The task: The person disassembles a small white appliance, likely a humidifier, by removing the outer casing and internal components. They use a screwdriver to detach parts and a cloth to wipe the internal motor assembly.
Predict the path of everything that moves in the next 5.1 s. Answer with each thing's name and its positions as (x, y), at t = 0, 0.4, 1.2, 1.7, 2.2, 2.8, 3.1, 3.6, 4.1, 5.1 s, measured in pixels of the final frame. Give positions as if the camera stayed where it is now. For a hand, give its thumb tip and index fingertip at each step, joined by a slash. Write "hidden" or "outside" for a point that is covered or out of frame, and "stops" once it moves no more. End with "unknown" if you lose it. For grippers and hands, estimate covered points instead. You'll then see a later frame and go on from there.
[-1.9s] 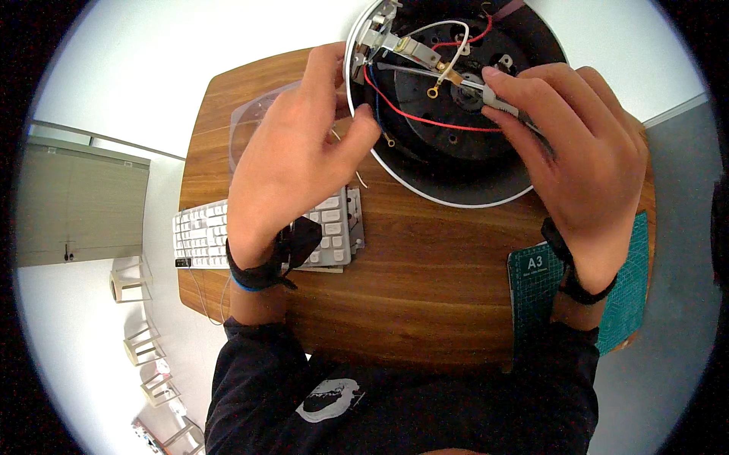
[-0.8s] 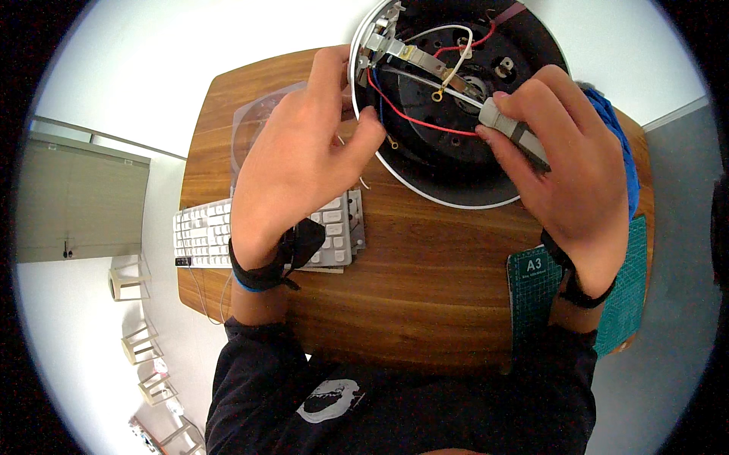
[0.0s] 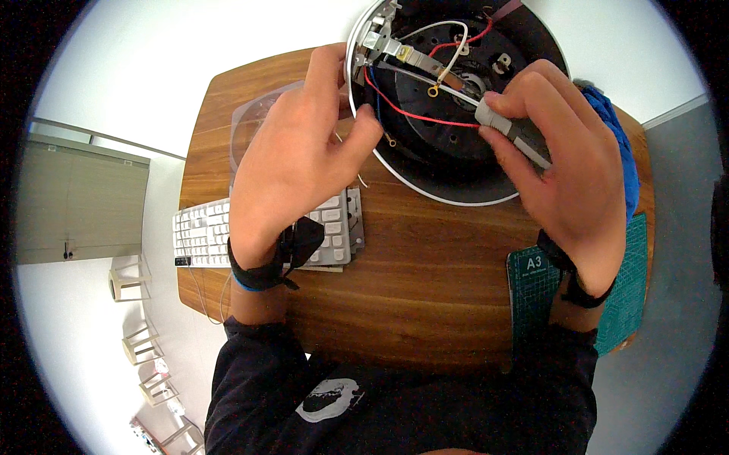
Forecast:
gray-handled screwdriver: (485, 110) (494, 105) (497, 100) (498, 99) (499, 106) (499, 107) (488, 111) (501, 107) (501, 110) (497, 115)
right hand: (497, 128)/(508, 104) (510, 125)/(510, 96) (519, 113)/(518, 83) (526, 118)/(519, 82) (517, 102)/(526, 94) (516, 122)/(527, 97) (500, 127)/(511, 106) (513, 120)/(522, 94) (506, 116)/(519, 99) (503, 115)/(516, 109)

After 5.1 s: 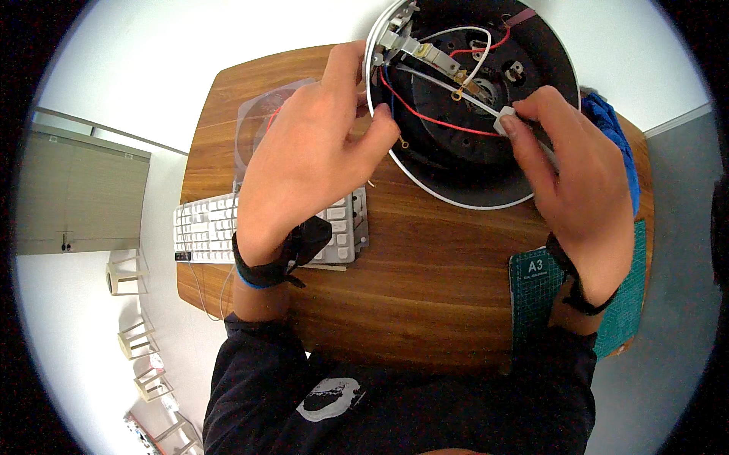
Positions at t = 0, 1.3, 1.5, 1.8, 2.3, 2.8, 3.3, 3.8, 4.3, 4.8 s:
white round appliance body with black interior: (472, 96) (473, 94) (472, 96) (480, 98) (476, 94) (479, 98) (480, 97) (499, 117) stops
gray-handled screwdriver: (506, 119) (507, 116) (507, 112) (560, 139) (451, 256) (419, 208) (421, 197) stops
left hand: (387, 111)/(368, 62) (391, 112)/(372, 62) (390, 113)/(371, 63) (388, 108)/(383, 56) (396, 107)/(377, 60) (407, 112)/(385, 61) (403, 120)/(380, 71) (414, 147)/(395, 88) stops
right hand: (511, 119)/(524, 114) (511, 133)/(521, 111) (520, 130)/(521, 111) (569, 161)/(559, 119) (467, 256)/(456, 245) (449, 224)/(437, 210) (430, 183)/(424, 159) (451, 143)/(428, 95) (455, 162)/(421, 102) (457, 164)/(423, 102)

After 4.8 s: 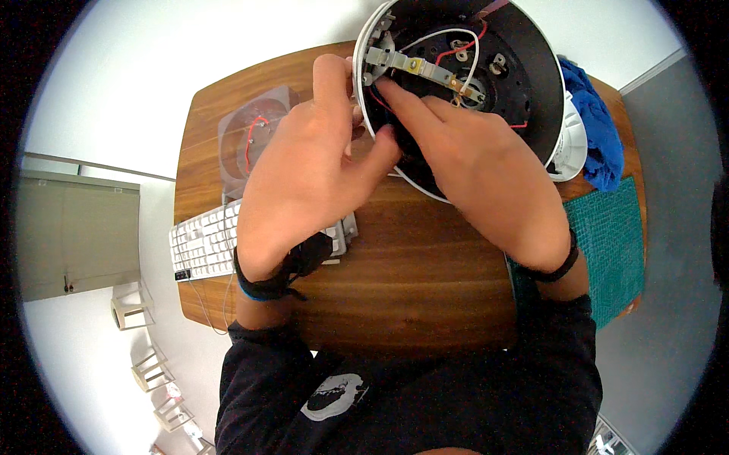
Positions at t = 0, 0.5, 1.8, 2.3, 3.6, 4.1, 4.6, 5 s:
metal switch lever assembly with red wire: (419, 67) (419, 67) (414, 68) (416, 70) (416, 55) (405, 60) (426, 48) (428, 37)
left hand: (378, 132)/(356, 80) (385, 130)/(352, 82) (386, 128)/(352, 89) (389, 128)/(350, 92) (390, 127)/(354, 85) (393, 126)/(353, 82) (406, 128)/(361, 83) (400, 129)/(368, 81)
right hand: (426, 141)/(384, 89) (431, 143)/(388, 92) (465, 89)/(459, 66) (461, 81)/(458, 55) (459, 81)/(430, 45) (426, 95)/(406, 39) (416, 109)/(412, 88) (407, 86)/(418, 87)

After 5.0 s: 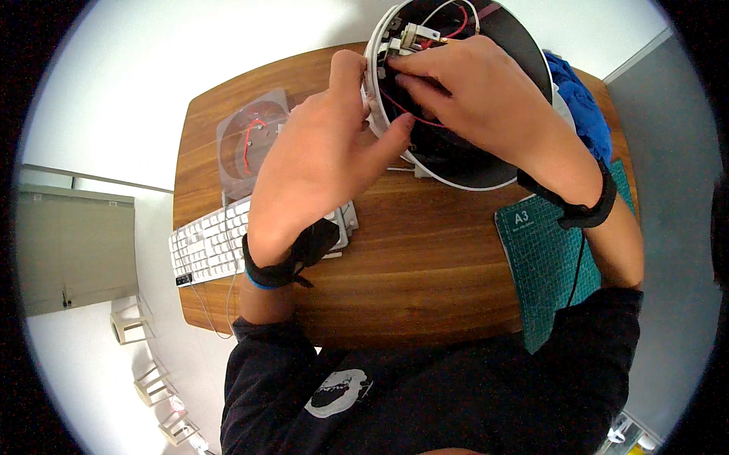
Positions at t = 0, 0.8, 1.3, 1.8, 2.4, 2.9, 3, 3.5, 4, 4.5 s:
right hand: (402, 81)/(412, 82) (402, 83)/(417, 84) (412, 79)/(420, 76) (415, 82)/(421, 78) (407, 79)/(417, 73) (398, 78)/(416, 71) (401, 79)/(418, 72) (397, 77)/(415, 68) (395, 76)/(411, 67) (394, 78)/(405, 68)

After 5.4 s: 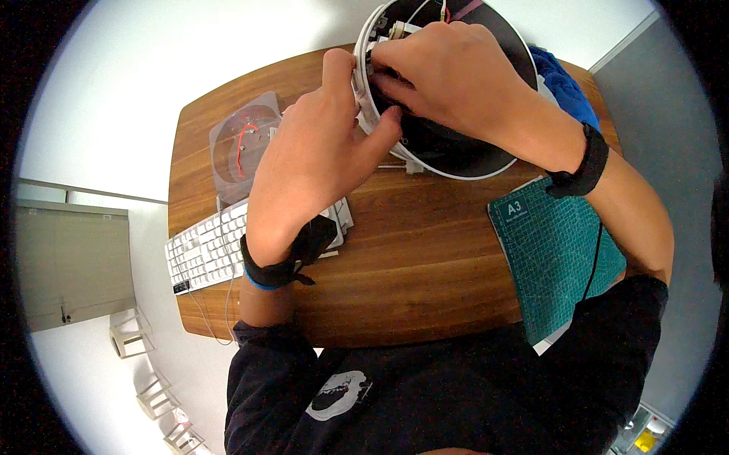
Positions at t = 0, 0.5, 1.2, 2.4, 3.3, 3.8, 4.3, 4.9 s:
white round appliance body with black interior: (445, 84) (447, 84) (447, 83) (445, 67) (437, 54) stops
metal switch lever assembly with red wire: (402, 31) (407, 26) (425, 68) (491, 39) stops
left hand: (394, 112)/(348, 83) (393, 113)/(350, 82) (396, 111)/(351, 70) (392, 93)/(391, 51) (383, 143)/(387, 130) (334, 128)/(331, 117) (269, 131)/(265, 123) (369, 139)/(373, 92)
right hand: (384, 78)/(390, 65) (385, 77)/(396, 63) (440, 128)/(443, 111) (423, 192)/(427, 177) (403, 146)/(406, 128) (395, 150)/(397, 139) (394, 157)/(400, 146) (421, 99)/(422, 70)

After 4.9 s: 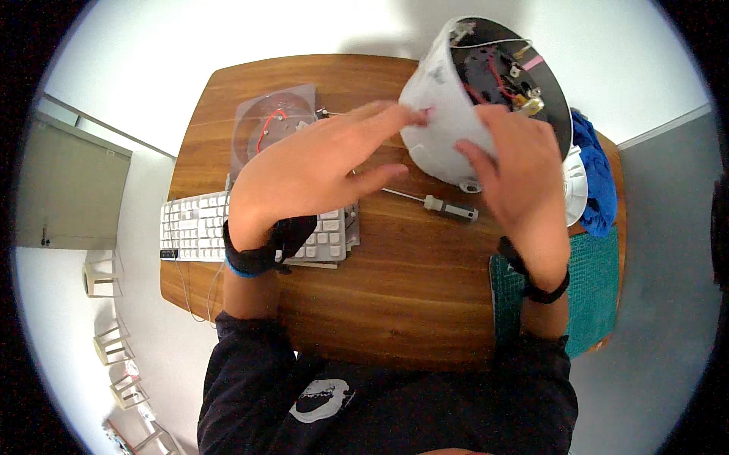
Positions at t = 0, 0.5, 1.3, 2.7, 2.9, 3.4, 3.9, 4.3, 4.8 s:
white round appliance body with black interior: (486, 102) (460, 96) (465, 108) (471, 122) (473, 123) (476, 126) (466, 113) (466, 114) (469, 121)
metal switch lever assembly with red wire: (529, 105) (529, 105) (505, 132) (534, 126) (529, 128) (544, 137) (516, 130) stops
left hand: (403, 170)/(420, 124) (400, 150)/(410, 108) (383, 158)/(400, 135) (389, 173)/(398, 148) (391, 172)/(402, 151) (394, 173)/(404, 154) (396, 172)/(403, 140) (395, 172)/(396, 144) (390, 181)/(397, 150)
right hand: (463, 144)/(473, 116) (434, 175)/(430, 162) (493, 159)/(497, 109) (542, 121)/(538, 110) (534, 130)/(529, 116) (534, 147)/(542, 120) (503, 136)/(518, 111) (505, 133)/(504, 108) (507, 129)/(517, 114)

